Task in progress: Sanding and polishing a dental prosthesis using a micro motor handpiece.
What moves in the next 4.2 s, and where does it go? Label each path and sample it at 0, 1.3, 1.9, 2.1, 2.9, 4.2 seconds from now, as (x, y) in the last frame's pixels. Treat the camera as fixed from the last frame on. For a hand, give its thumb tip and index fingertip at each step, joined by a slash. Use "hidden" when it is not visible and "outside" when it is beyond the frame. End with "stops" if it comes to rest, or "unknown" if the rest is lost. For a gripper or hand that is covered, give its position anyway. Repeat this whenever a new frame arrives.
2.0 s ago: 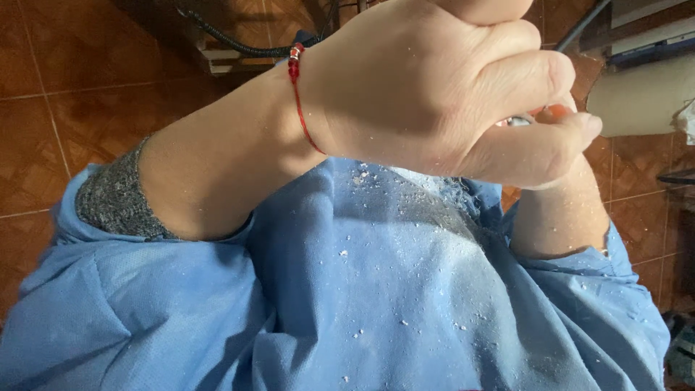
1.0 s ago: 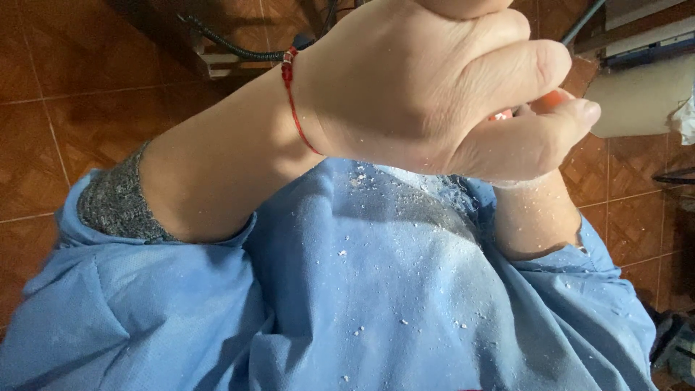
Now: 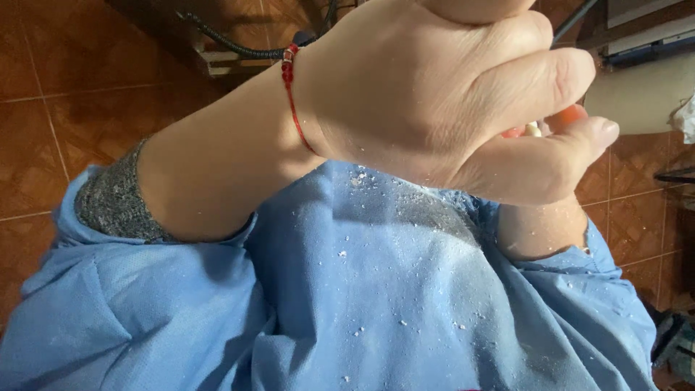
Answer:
pink partial denture: (554, 121) (486, 161) (480, 157) (476, 164) (478, 160) hidden
left hand: (508, 96)/(553, 104) (497, 111)/(553, 106) (503, 113)/(549, 100) (489, 123)/(529, 115) (514, 97)/(567, 93) (491, 84)/(535, 88)
right hand: (586, 170)/(580, 164) (495, 136)/(498, 140) (477, 148)/(479, 138) (480, 157)/(479, 148) (469, 147)/(485, 149) (449, 143)/(487, 100)

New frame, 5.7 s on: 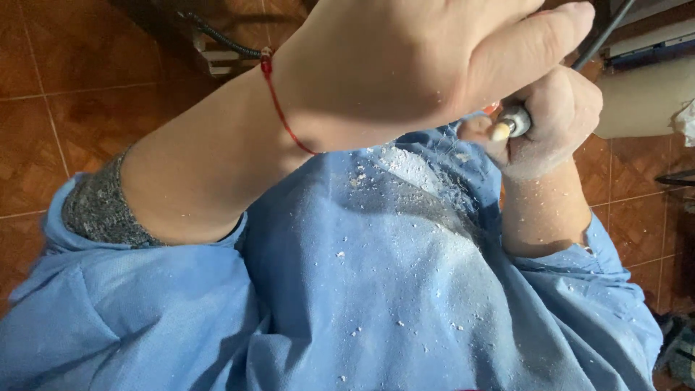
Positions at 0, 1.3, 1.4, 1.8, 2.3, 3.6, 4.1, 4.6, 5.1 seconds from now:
pink partial denture: (492, 108) (545, 29) (544, 50) (533, 89) (524, 89) (528, 128) (501, 106) (487, 123) (491, 110)
micro motor handpiece with cream polishing tip: (516, 121) (528, 115) (524, 112) (510, 103) hidden (533, 136) (566, 137) (579, 99) (572, 104)
left hand: (491, 45)/(558, 17) (488, 45)/(552, 29) (485, 53)/(542, 48) (471, 63)/(558, 89) (499, 110)/(548, 104) (504, 94)/(567, 72) (498, 125)/(520, 85) (485, 100)/(493, 124) (485, 116)/(504, 102)
right hand: (458, 121)/(506, 80) (473, 115)/(510, 62) (476, 103)/(518, 65) (469, 115)/(507, 80) (481, 130)/(501, 109) (476, 149)/(510, 117) (503, 119)/(515, 108) (534, 120)/(541, 82) (526, 122)/(540, 90)

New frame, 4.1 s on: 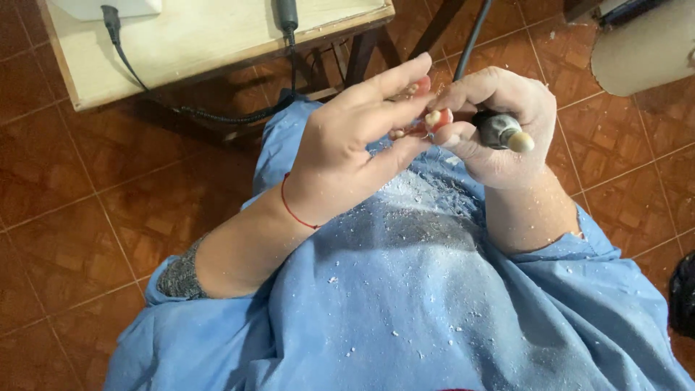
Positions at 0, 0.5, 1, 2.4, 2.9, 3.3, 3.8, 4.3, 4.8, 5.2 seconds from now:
pink partial denture: (426, 119) (416, 138) (413, 129) (417, 158) (421, 153) (419, 148) (418, 134) (416, 130) (411, 125) (411, 142)
micro motor handpiece with cream polishing tip: (500, 129) (498, 92) (490, 100) (461, 130) (463, 133) (457, 124) (464, 117) (457, 117) (447, 120) (464, 115)
left hand: (425, 139)/(427, 102) (404, 122)/(426, 136) (406, 137)/(426, 116) (399, 149)/(412, 154) (400, 152)/(418, 149) (400, 154)/(411, 150) (407, 138)/(406, 137) (406, 141)/(402, 139) (402, 136)/(399, 133) (408, 150)/(401, 145)
right hand: (434, 129)/(449, 113) (458, 125)/(465, 83) (448, 130)/(464, 92) (421, 167)/(446, 120) (423, 156)/(446, 115) (436, 150)/(441, 114) (418, 136)/(446, 100) (412, 133)/(442, 100) (406, 125)/(438, 100) (413, 139)/(453, 99)

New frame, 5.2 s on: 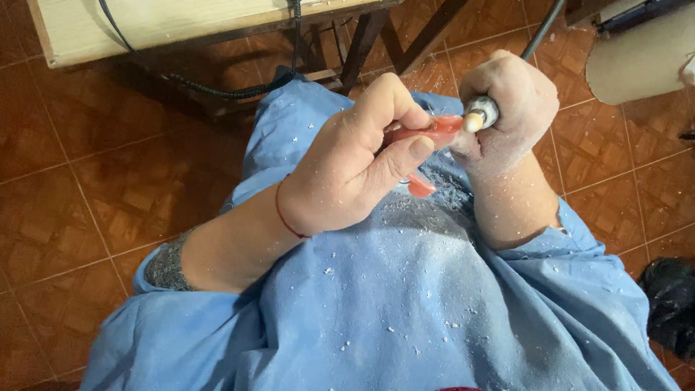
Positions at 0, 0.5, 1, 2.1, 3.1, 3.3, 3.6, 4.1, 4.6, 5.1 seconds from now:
pink partial denture: (430, 135) (435, 141) (435, 112) (453, 148) (449, 153) (448, 153) (447, 156) (445, 159) (437, 154) (435, 155)
micro motor handpiece with cream polishing tip: (482, 111) (477, 105) (494, 136) (491, 125) (471, 137) (471, 138) (468, 141) (467, 145) (465, 136) (463, 137)
left hand: (427, 144)/(418, 137) (426, 145)/(422, 138) (439, 146)/(431, 124) (450, 190)/(468, 87) (449, 189)/(472, 106) (451, 190)/(463, 108) (450, 193)/(467, 111) (443, 191)/(469, 115) (439, 181)/(467, 105) (434, 174)/(465, 100)
right hand: (428, 132)/(471, 93) (431, 142)/(471, 95) (425, 154)/(433, 88) (480, 170)/(475, 119) (448, 174)/(436, 129) (437, 171)/(431, 134) (440, 172)/(435, 139) (446, 183)/(433, 139) (436, 170)/(434, 131) (436, 166)/(436, 135)

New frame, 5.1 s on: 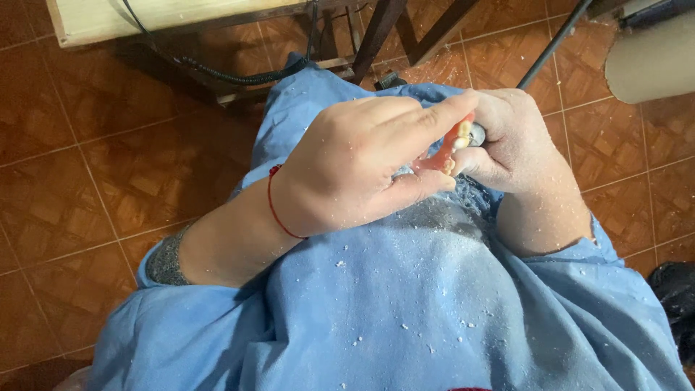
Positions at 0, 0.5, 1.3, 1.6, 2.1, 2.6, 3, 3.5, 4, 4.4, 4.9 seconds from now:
pink partial denture: (444, 153) (442, 155) (442, 160) (447, 162) (435, 165) (436, 163) (436, 157) (433, 148) (436, 145) (427, 144) (372, 137)
micro motor handpiece with cream polishing tip: (475, 134) (471, 137) (474, 144) (482, 139) (482, 144) (481, 144) (479, 135) (471, 133) (480, 138) (486, 137) (505, 117)
left hand: (443, 173)/(478, 96) (442, 176)/(477, 104) (447, 190)/(482, 114) (450, 197)/(486, 110) (440, 211)/(476, 116) (442, 208)/(478, 108) (442, 196)/(476, 109) (440, 187)/(468, 104) (442, 188)/(475, 99) (428, 188)/(461, 101) (371, 168)/(372, 103)
right hand: (445, 164)/(446, 131) (450, 171)/(440, 138) (447, 179)/(436, 139) (455, 181)/(458, 138) (444, 200)/(464, 141) (443, 192)/(462, 139) (439, 182)/(460, 129) (429, 177)/(441, 117) (436, 182)/(441, 120) (444, 180)/(468, 132) (459, 132)/(496, 118)

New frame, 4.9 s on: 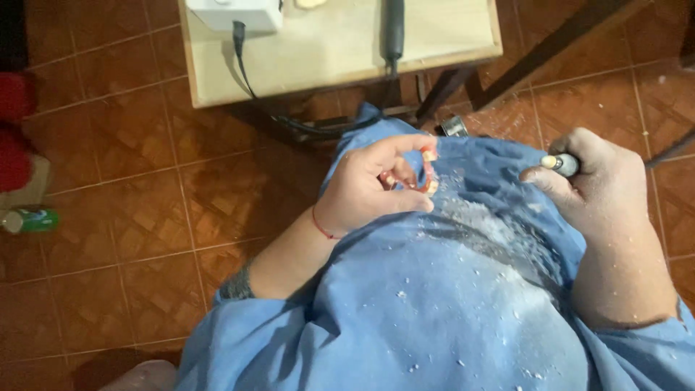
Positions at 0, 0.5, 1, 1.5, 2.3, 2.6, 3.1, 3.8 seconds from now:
pink partial denture: (429, 176) (377, 116) (371, 102) (371, 72) stops
micro motor handpiece with cream polishing tip: (567, 165) (543, 141) (542, 137) hidden hidden hidden hidden hidden
left hand: (428, 206)/(433, 149) (384, 133)/(366, 88) (377, 96)/(354, 42) outside outside outside outside outside
right hand: (517, 177)/(557, 166) (510, 152)/(539, 142) (527, 141)/(523, 136) (429, 9)/outside outside outside unknown

